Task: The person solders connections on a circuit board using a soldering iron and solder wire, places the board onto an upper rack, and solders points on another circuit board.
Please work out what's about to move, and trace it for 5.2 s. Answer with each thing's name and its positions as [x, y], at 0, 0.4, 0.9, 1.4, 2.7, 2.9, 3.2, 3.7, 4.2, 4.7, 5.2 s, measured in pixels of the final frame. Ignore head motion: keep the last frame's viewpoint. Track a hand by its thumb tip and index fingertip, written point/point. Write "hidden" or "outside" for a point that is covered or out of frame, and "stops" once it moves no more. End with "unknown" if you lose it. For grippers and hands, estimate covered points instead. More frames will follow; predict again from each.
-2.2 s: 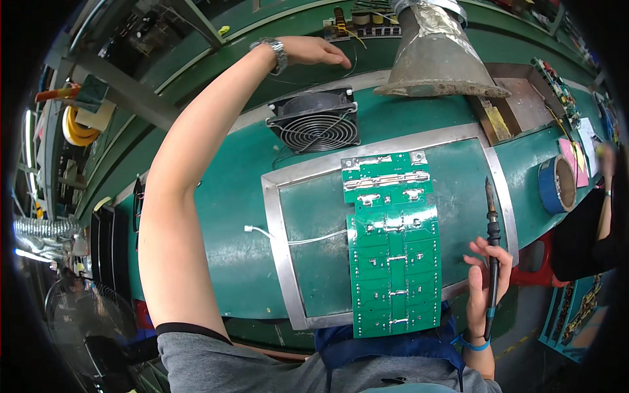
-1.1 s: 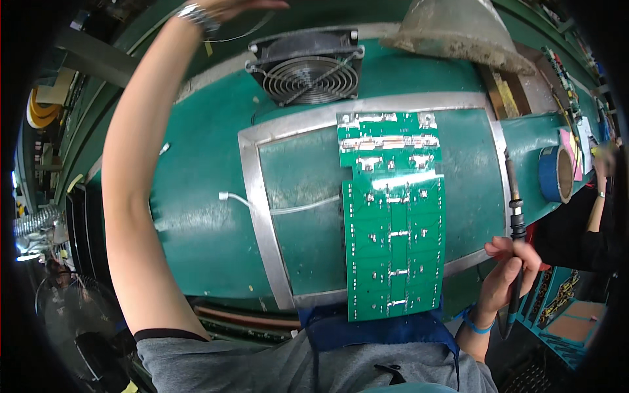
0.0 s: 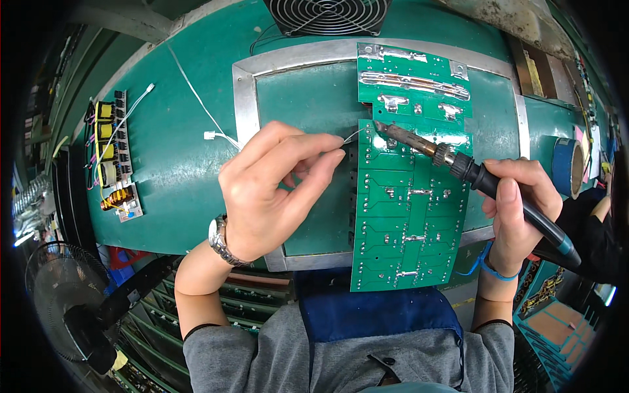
soldering iron: [477, 177] [529, 204] [529, 189] [527, 186] [522, 237] [513, 243] [517, 253] [512, 269] [502, 279] [496, 292] [491, 305]
solder wire: [340, 146] [354, 152] [325, 128] [337, 122] [347, 150] [344, 153] [350, 165] [349, 185] [344, 200] [342, 216] [341, 240]
left hand: [329, 155]/[332, 141] [342, 163]/[350, 145] [429, 155]/[446, 144] [432, 157]/[447, 144] [427, 209]/[447, 200] [425, 213]/[445, 207] [428, 226]/[446, 217] [416, 244]/[439, 234] [408, 261]/[436, 247] [404, 271]/[429, 261] [402, 285]/[432, 272]
right hand: [497, 178]/[490, 162] [550, 219]/[545, 197] [542, 196]/[538, 180] [538, 196]/[536, 180] [529, 248]/[532, 230] [521, 256]/[523, 238] [523, 265]/[526, 248] [519, 279]/[520, 264] [511, 291]/[513, 274] [505, 307]/[505, 289] [496, 320]/[499, 305]

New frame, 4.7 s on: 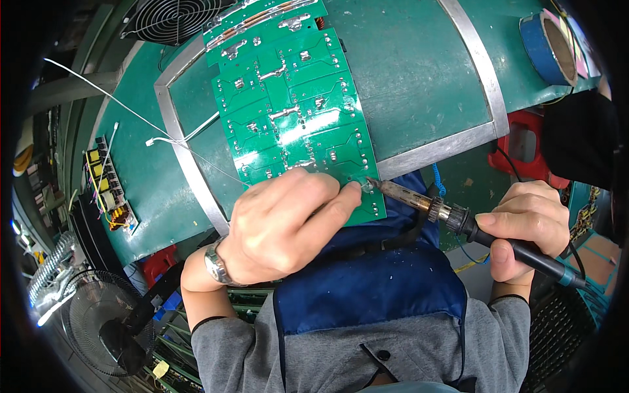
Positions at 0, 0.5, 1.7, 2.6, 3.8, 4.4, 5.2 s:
soldering iron: [467, 224] [466, 246] [432, 107] [445, 161] [448, 215] [454, 236] [448, 263]
solder wire: [211, 164] [216, 186] [177, 91] [188, 106] [198, 128] [205, 180] [208, 183]
left hand: [326, 212]/[345, 192] [329, 230]/[356, 207] [292, 82]/[301, 60] [304, 121]/[319, 98] [307, 167]/[329, 146] [323, 229]/[336, 217] [318, 212]/[339, 194]
right hand: [486, 248]/[485, 218] [480, 270]/[481, 244] [468, 121]/[460, 95] [470, 183]/[469, 153] [469, 245]/[472, 214] [473, 267]/[476, 237] [465, 293]/[468, 263]

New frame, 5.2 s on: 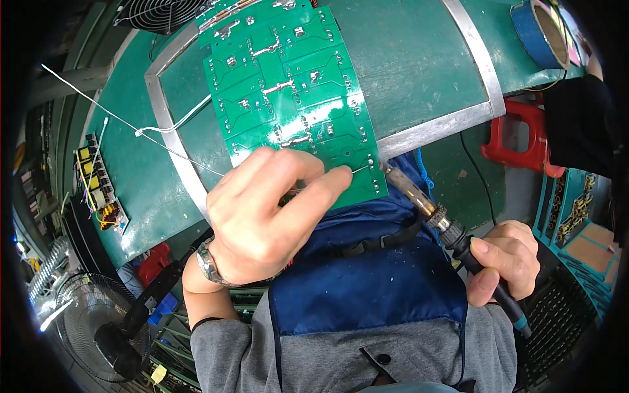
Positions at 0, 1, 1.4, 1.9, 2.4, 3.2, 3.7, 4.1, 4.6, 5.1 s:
soldering iron: [456, 241] [444, 263] [462, 259] [575, 98] [578, 88] [329, 71] [322, 83] [296, 82] [328, 108] [343, 133]
solder wire: [197, 163] [203, 172] [190, 162] [230, 104] [161, 126] [143, 122] [159, 128] [162, 128] [173, 125] [181, 126]
large green circuit board: [277, 77] [277, 77] [276, 78] [315, 58] [335, 42] stops
left hand: [314, 193]/[337, 171] [335, 210]/[362, 196] [304, 182]/[315, 169] [390, 132]/[402, 116] [296, 137]/[294, 116] [230, 106]/[221, 93] [234, 109]/[225, 91] [237, 109]/[225, 92] [247, 114]/[235, 100] [258, 120]/[248, 103]
right hand: [477, 272]/[477, 240] [456, 293]/[458, 266] [482, 295]/[484, 264] [583, 109]/[584, 98] [586, 91]/[581, 80] [347, 65]/[361, 40] [332, 85]/[354, 53] [294, 83]/[337, 45] [339, 128]/[365, 81] [359, 173]/[371, 114]

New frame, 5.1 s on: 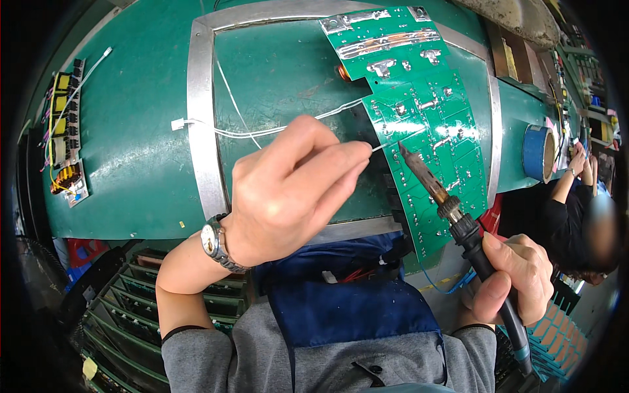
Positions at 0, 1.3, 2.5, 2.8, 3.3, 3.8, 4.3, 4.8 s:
soldering iron: [469, 237] [466, 277] [458, 290] [459, 299] [462, 311] [470, 311] [475, 210] [457, 186]
solder wire: [243, 120] [270, 160] [281, 181] [297, 197] [314, 196] [325, 195] [225, 99] [247, 87]
left hand: [346, 163]/[359, 148] [359, 214]/[381, 200] [371, 233]/[389, 223] [380, 245]/[395, 237] [375, 262]/[397, 249] [376, 249]/[395, 237] [323, 150]/[330, 135] [344, 142]/[348, 124]
right hand: [483, 268]/[490, 234] [478, 305]/[485, 275] [466, 319]/[477, 294] [465, 326]/[474, 303] [469, 333]/[477, 313] [475, 346]/[486, 315] [501, 236]/[497, 206] [481, 210]/[481, 184]

